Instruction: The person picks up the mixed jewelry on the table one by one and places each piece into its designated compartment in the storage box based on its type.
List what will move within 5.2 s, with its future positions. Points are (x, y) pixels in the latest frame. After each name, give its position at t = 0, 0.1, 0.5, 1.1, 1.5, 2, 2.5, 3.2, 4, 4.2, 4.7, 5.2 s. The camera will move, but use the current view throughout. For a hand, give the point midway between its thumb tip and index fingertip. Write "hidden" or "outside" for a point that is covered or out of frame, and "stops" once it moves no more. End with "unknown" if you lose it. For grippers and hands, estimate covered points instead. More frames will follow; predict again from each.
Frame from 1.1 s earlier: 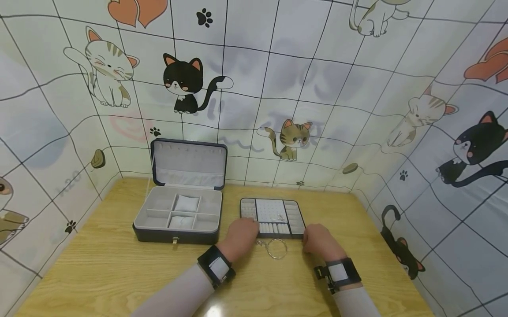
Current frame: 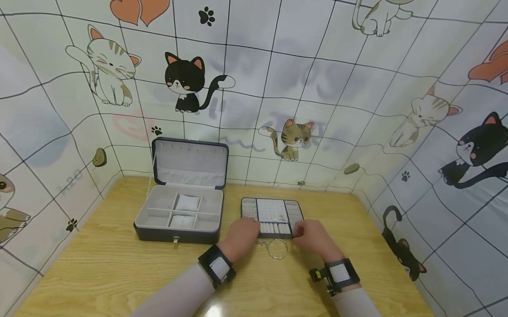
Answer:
small dark ring: hidden hidden (293, 229) (285, 225) stops
right hand: (297, 240) (297, 239) (297, 230) (288, 228) stops

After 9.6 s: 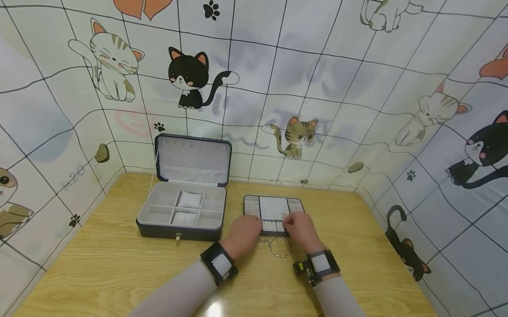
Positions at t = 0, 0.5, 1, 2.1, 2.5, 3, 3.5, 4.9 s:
right hand: (287, 225) (290, 224) (299, 219) (309, 237) (312, 241) (312, 245) (314, 244) (317, 238)

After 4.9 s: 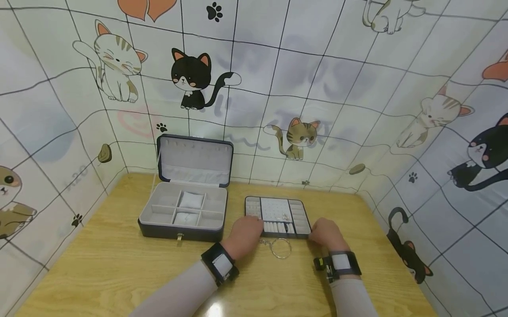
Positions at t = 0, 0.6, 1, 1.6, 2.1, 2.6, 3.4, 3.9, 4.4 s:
small silver ring: hidden hidden hidden hidden (301, 224) (294, 224) (286, 222) (283, 223) (282, 222)
right hand: (319, 240) (319, 239) (321, 237) (320, 229) (306, 226) (298, 226) (291, 226) (287, 226) (286, 226)

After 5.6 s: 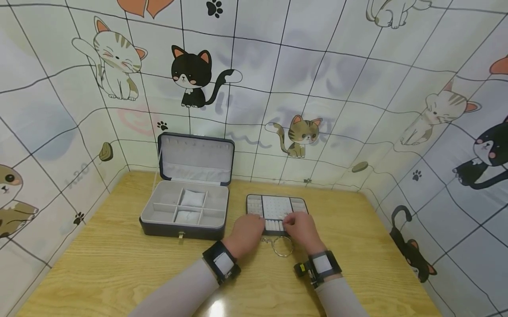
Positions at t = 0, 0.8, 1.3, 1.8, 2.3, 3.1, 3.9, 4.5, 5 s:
right hand: (287, 226) (288, 227) (288, 226) (287, 226) (288, 226) (291, 227) (296, 242) stops

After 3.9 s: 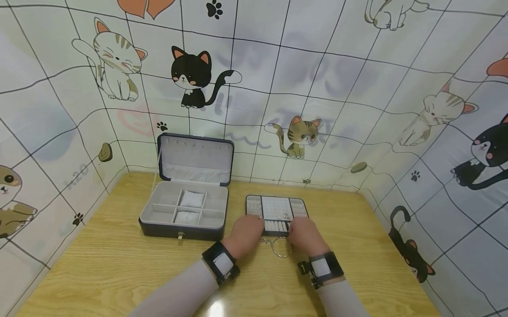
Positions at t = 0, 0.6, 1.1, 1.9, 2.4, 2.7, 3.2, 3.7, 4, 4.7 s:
silver bangle bracelet: (282, 247) (282, 247) (281, 252) (278, 252) (273, 241) (271, 238) (265, 227) (262, 228) (261, 228) (253, 219)
left hand: (260, 230) (260, 230) (261, 230) (262, 231) (261, 230) (261, 229) (259, 225) (259, 221) (258, 220) (250, 212)
right hand: (295, 243) (296, 243) (296, 243) (292, 244) (287, 237) (284, 232) (278, 228) (275, 226) (273, 226) (268, 226)

